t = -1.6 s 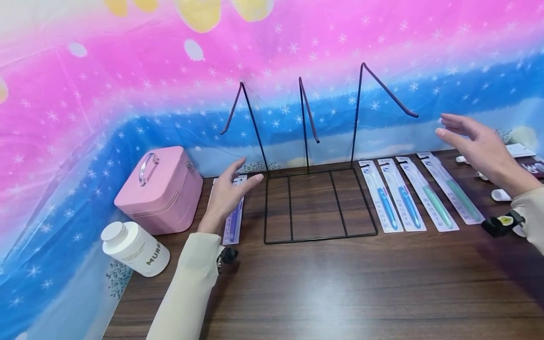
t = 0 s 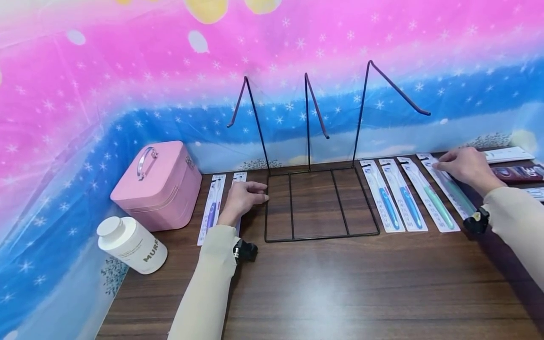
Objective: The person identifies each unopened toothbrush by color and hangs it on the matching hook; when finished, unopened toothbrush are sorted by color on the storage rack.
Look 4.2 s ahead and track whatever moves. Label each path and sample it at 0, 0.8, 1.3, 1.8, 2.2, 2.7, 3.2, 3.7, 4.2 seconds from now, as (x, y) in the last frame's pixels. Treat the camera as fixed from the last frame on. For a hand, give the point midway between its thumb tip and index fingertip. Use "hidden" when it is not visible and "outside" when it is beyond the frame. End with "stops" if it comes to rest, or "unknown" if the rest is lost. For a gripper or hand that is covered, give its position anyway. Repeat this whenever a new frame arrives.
packaged green toothbrush: (450, 189) (460, 180) (459, 158) (433, 148) (431, 154) (418, 160) (399, 147) (385, 130) (376, 120)
right hand: (424, 164) (435, 154) (440, 130) (430, 127) (433, 132) (420, 139) (401, 129) (385, 111) (374, 102)

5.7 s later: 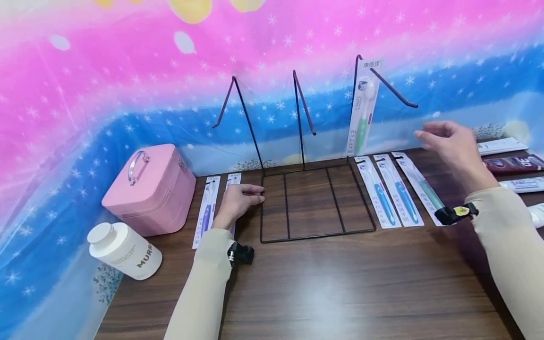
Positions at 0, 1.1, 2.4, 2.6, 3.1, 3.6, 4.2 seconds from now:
packaged green toothbrush: (422, 188) (424, 187) (428, 157) (421, 151) (432, 146) (420, 155) (402, 149)
right hand: (407, 130) (397, 163) (412, 123) (411, 122) (431, 114) (418, 128) (396, 126)

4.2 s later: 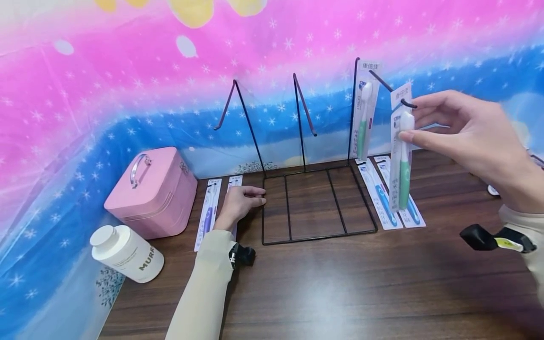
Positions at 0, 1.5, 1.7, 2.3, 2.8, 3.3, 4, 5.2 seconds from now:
packaged green toothbrush: (402, 148) (373, 117) stops
packaged blue toothbrush: (410, 205) (410, 205) (410, 205) (410, 205) (405, 190) (405, 189) (415, 177) (453, 110)
right hand: (396, 125) (376, 108) (386, 113) (383, 145) (377, 162) (381, 165) (392, 149) (449, 86)

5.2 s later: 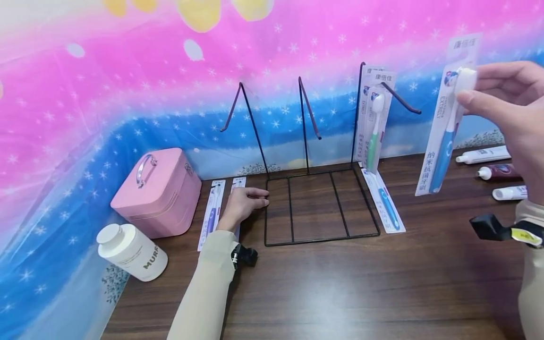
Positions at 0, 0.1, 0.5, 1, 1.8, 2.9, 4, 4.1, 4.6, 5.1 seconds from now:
packaged blue toothbrush: (449, 117) (450, 113) (420, 134) (343, 176) (326, 182) (313, 141) (307, 127) stops
right hand: (453, 91) (455, 89) (426, 111) (343, 154) (323, 164) (306, 122) (301, 109) (301, 110) (306, 114) (318, 151)

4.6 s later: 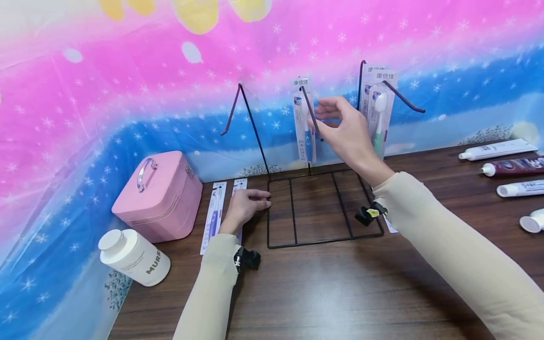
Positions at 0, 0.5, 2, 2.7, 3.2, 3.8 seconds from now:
packaged blue toothbrush: (391, 227) (391, 227) (391, 227) (383, 196) (385, 196) (405, 193)
right hand: (307, 115) (320, 152) (376, 176) (366, 167) (371, 168) (382, 161)

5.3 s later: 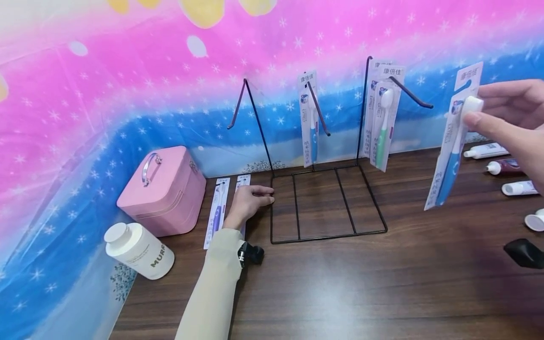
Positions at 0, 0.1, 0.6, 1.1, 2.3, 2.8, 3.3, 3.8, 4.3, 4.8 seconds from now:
packaged blue toothbrush: (454, 138) (457, 136) (417, 152) (356, 167) (327, 155) (316, 139) (313, 131) stops
right hand: (460, 106) (465, 106) (422, 125) (354, 148) (319, 134) (311, 119) (308, 110) (307, 109) (319, 131) (337, 172)

